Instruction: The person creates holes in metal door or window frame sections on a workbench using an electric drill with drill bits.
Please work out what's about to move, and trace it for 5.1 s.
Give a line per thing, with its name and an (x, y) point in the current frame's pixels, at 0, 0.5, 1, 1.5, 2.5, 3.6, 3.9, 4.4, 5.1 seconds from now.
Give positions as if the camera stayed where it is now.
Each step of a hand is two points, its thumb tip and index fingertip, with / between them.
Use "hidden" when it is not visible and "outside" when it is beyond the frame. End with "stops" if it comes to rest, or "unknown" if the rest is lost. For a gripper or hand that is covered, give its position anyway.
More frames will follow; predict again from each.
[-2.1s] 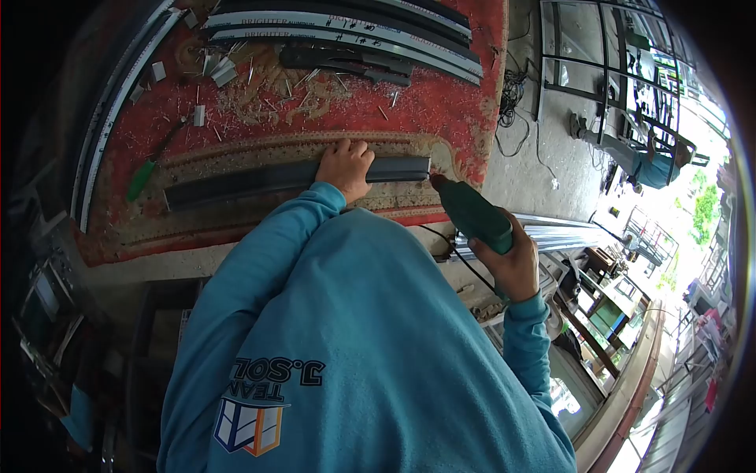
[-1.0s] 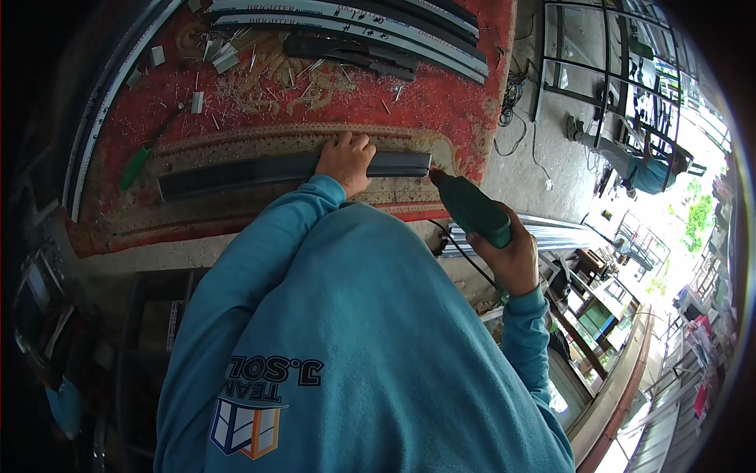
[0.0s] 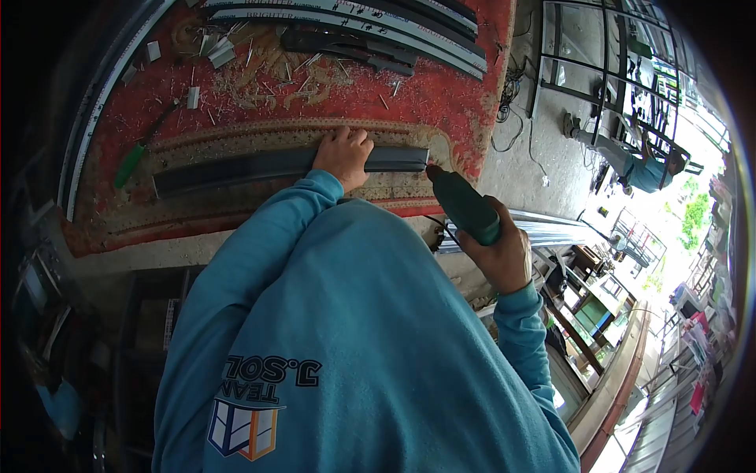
green electric drill: (465, 206) (464, 204) (450, 208) (449, 207) (478, 198) (480, 189) (480, 196) (464, 207) (480, 174)
right hand: (464, 235)/(486, 198) (463, 233)/(484, 198) (447, 242)/(472, 196) (454, 242)/(469, 193) (482, 223)/(497, 193) (484, 213)/(495, 183) (482, 221)/(495, 192) (464, 236)/(485, 196) (482, 187)/(491, 174)

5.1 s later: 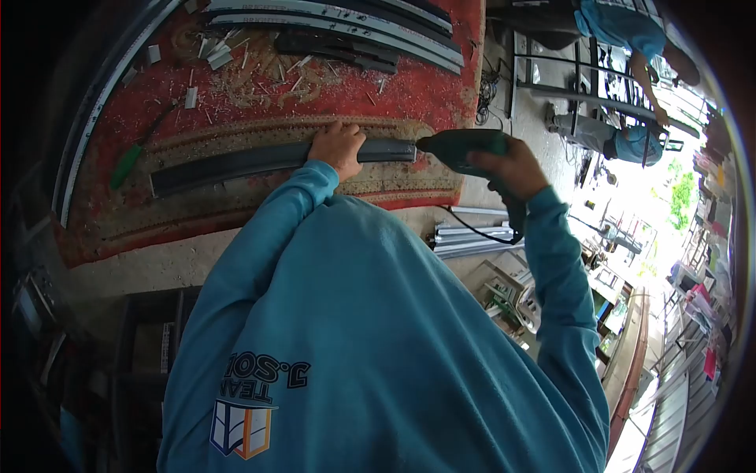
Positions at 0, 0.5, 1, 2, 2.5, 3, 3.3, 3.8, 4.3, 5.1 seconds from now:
green electric drill: (468, 150) (474, 180) (467, 227) (255, 212) (245, 209) (247, 205) (246, 204) (241, 200) (227, 186) (234, 199)
left hand: (357, 164)/(358, 139) (359, 164)/(358, 138) (251, 185)/(242, 146) (341, 155)/(337, 137) (339, 154)/(339, 139) (338, 153)/(340, 139) (343, 150)/(345, 137) (341, 162)/(340, 140) (343, 162)/(342, 137) unknown
right hand: (471, 159)/(478, 151) (478, 202)/(486, 179) (472, 251)/(481, 224) (268, 252)/(276, 186) (254, 251)/(264, 183) (253, 245)/(267, 178) (252, 245)/(265, 177) (250, 236)/(257, 173) (239, 218)/(236, 158) (251, 230)/(237, 169)

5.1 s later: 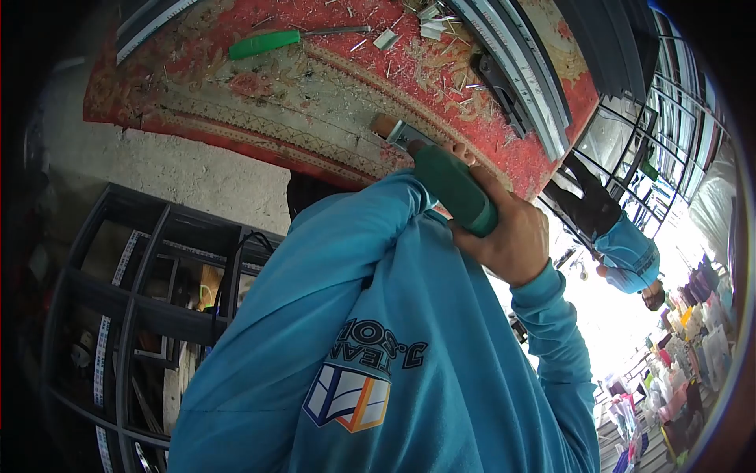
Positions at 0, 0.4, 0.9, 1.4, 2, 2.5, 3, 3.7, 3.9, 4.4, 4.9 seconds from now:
green electric drill: (455, 189) (467, 185) (475, 180) (471, 178) (473, 177) (475, 163) (466, 158) (552, 238) (579, 273) (588, 266) (562, 208)
dark gray metal frame section: (408, 136) (409, 137) (411, 137) (409, 138) (407, 137) (404, 137) (398, 135) (424, 147) (455, 168) outside hidden
right hand: (460, 225)/(476, 170) (470, 222)/(493, 175) (477, 217)/(500, 170) (469, 214)/(495, 166) (474, 212)/(495, 163) (480, 199)/(493, 145) (474, 202)/(488, 148) (547, 276)/(558, 243) (576, 311)/(577, 285) (593, 286)/(582, 278) (562, 230)/(560, 222)

